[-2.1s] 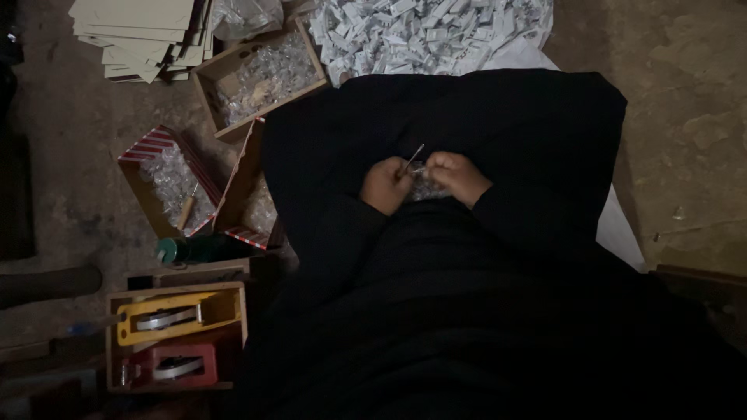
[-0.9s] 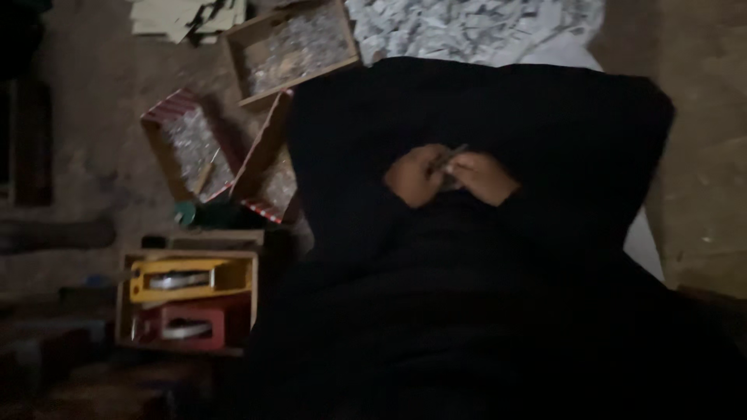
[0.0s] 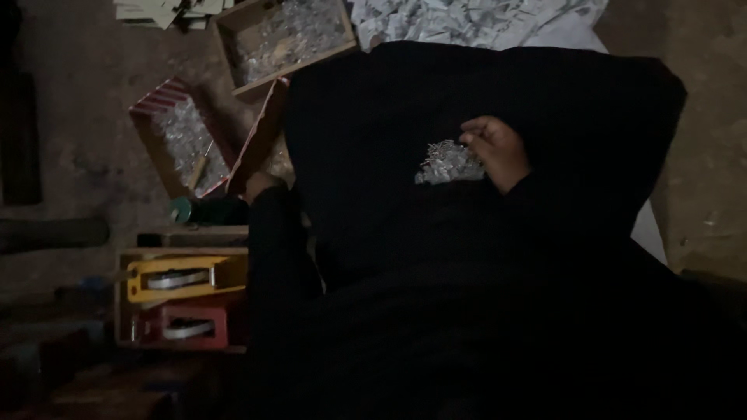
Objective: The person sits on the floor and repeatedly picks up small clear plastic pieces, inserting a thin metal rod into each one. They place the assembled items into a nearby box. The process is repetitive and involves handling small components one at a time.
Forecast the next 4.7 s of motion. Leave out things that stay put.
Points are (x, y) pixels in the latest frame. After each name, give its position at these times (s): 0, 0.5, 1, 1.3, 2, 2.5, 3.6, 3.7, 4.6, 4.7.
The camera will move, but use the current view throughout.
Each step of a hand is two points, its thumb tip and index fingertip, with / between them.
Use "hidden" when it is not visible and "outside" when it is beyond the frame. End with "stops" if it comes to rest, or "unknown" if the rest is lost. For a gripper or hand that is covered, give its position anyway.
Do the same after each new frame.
thin metal tweezers: (432, 136) (421, 136) (466, 132) (439, 123) (437, 119) (452, 136) stops
small clear plastic piece: hidden hidden hidden (449, 146) (443, 138) (457, 152) (464, 134) (468, 128) (454, 137) (458, 134)
left hand: (270, 176)/(261, 173) (412, 152)/(407, 146) (456, 147)/(454, 151) (447, 139)/(445, 146) (433, 145)/(436, 147) (442, 155)/(442, 157) (444, 149)/(446, 142) stops
right hand: (468, 137)/(465, 128) (498, 118)/(499, 100) (506, 117)/(514, 90) (453, 149)/(453, 150) (468, 145)/(465, 144) (465, 149)/(458, 148) (468, 132)/(465, 136) (474, 125)/(469, 128) (457, 136)/(459, 121) (456, 134)/(452, 136)

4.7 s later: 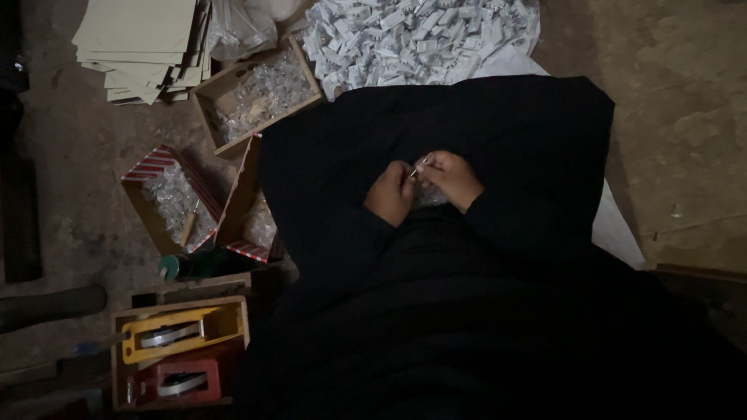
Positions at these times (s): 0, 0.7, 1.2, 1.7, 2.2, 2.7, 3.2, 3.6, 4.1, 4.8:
thin metal tweezers: (419, 168) (409, 164) (415, 169) (406, 163) (397, 158) (401, 160) (319, 141) (336, 142) (358, 144) (396, 154)
small clear plastic piece: (420, 166) (412, 178) (412, 182) (412, 175) (407, 174) (409, 171) hidden hidden hidden hidden
left hand: (410, 178)/(410, 173) (401, 174)/(399, 172) (409, 184)/(411, 178) (402, 179)/(406, 179) (390, 173)/(389, 173) (397, 175)/(399, 173) (301, 152)/(299, 152) (245, 217)/(236, 217) (349, 167)/(348, 164) (399, 175)/(405, 173)
right hand: (419, 166)/(416, 168) (412, 192)/(412, 198) (415, 190)/(414, 192) (416, 178)/(416, 181) (418, 186)/(417, 187) (420, 171)/(420, 175) (415, 177)/(412, 161) (419, 173)/(417, 159) (453, 150)/(453, 131) (433, 167)/(430, 154)

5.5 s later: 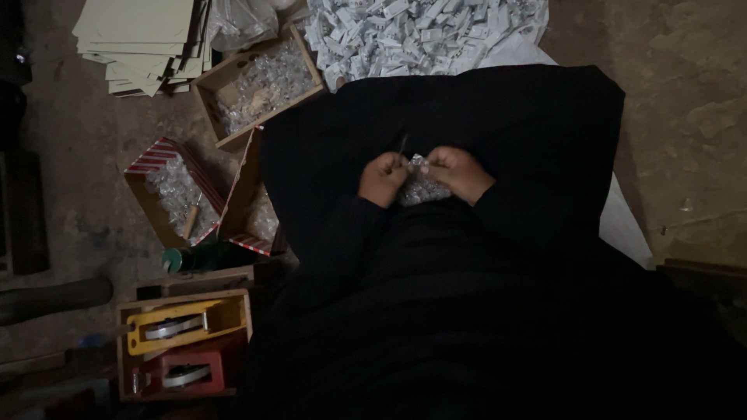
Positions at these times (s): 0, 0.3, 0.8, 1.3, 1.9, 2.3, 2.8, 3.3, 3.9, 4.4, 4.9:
thin metal tweezers: (402, 147) (413, 157) (419, 164) (419, 160) (417, 164) (413, 158) (416, 150) (411, 155) (404, 148) stops
small clear plastic piece: (418, 162) (415, 171) (422, 170) (432, 148) (428, 154) (416, 156) (420, 152) (414, 166) (410, 160) (412, 164) (411, 158)
left hand: (406, 171)/(409, 170) (411, 174)/(411, 175) (411, 176)/(409, 172) (409, 171)/(412, 164) (411, 175)/(413, 168) (409, 166)/(407, 168) (407, 161)/(406, 156) (410, 171)/(411, 169) (405, 165)/(407, 166) (397, 165)/(393, 166) (400, 167)/(397, 169)
right hand: (422, 169)/(423, 171) (421, 173)/(422, 174) (424, 177)/(419, 176) (437, 142)/(432, 146) (432, 149)/(430, 154) (420, 154)/(418, 161) (419, 153)/(421, 161) (419, 176)/(424, 178) (419, 165)/(416, 167) (423, 171)/(423, 173) (429, 163)/(427, 164)

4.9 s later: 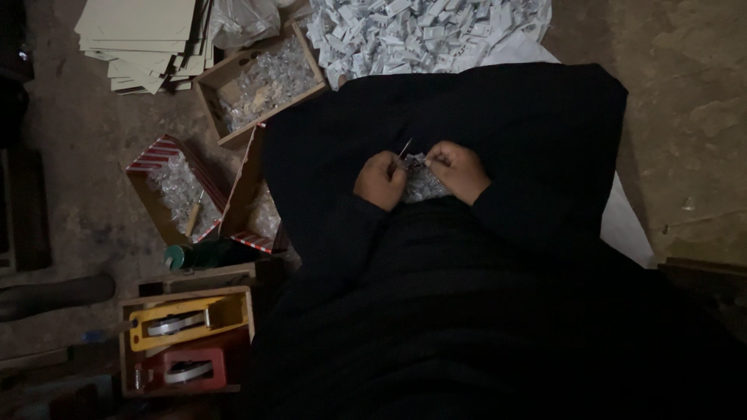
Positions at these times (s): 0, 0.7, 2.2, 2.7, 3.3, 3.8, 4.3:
left hand: (402, 169)/(399, 171) (245, 154)/(239, 152) (399, 173)/(403, 169) (398, 173)/(403, 163) (404, 175)/(406, 176) (408, 182)/(407, 180) (401, 178)/(404, 178)
right hand: (431, 164)/(429, 166) (426, 158)/(425, 143) (410, 179)/(409, 172) (414, 178)/(413, 179) (421, 173)/(418, 175) (418, 175)/(417, 178) (415, 173)/(412, 174)

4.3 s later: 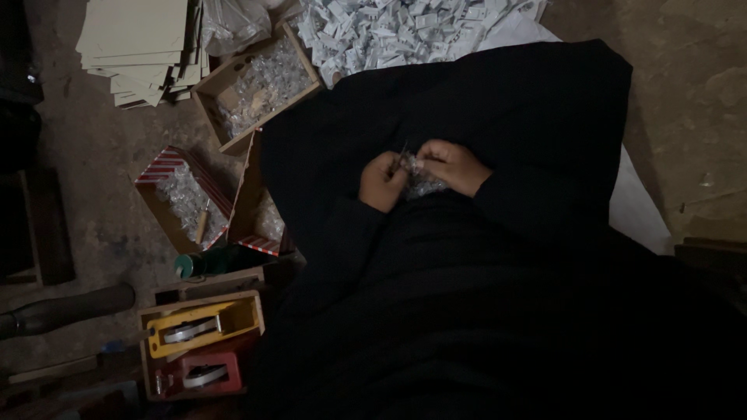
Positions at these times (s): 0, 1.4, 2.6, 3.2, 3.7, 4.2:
right hand: (419, 165)/(416, 166) (421, 169)/(417, 170) (417, 166)/(418, 170) (417, 161)/(420, 168) (420, 177)/(425, 179) (422, 170)/(421, 172)

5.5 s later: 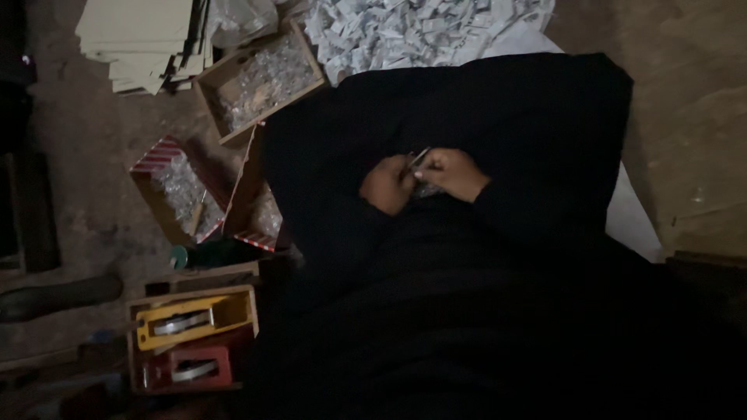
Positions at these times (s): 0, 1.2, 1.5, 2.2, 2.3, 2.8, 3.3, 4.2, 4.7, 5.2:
thin metal tweezers: (418, 159) hidden hidden (410, 152) (408, 152) (417, 156) (418, 163) (418, 166) (416, 161) (397, 143)
small clear plastic piece: hidden hidden hidden (414, 165) (414, 166) (420, 166) (429, 150) (424, 156) (417, 165) hidden
left hand: (409, 175)/(413, 163) (255, 192)/(245, 193) (319, 149)/(312, 142) (410, 167)/(413, 167) (409, 167)/(408, 167) (408, 172)/(407, 161) (410, 175)/(415, 167) (416, 169)/(410, 164) (411, 167)/(404, 164) (394, 157)/(394, 156)
right hand: (419, 174)/(421, 175) (436, 157)/(430, 143) (448, 143)/(443, 129) (421, 173)/(415, 165) (420, 173)/(423, 175) (427, 171)/(422, 172) (437, 146)/(429, 149) (422, 159)/(421, 167) (421, 171)/(423, 176) (420, 200)/(425, 204)

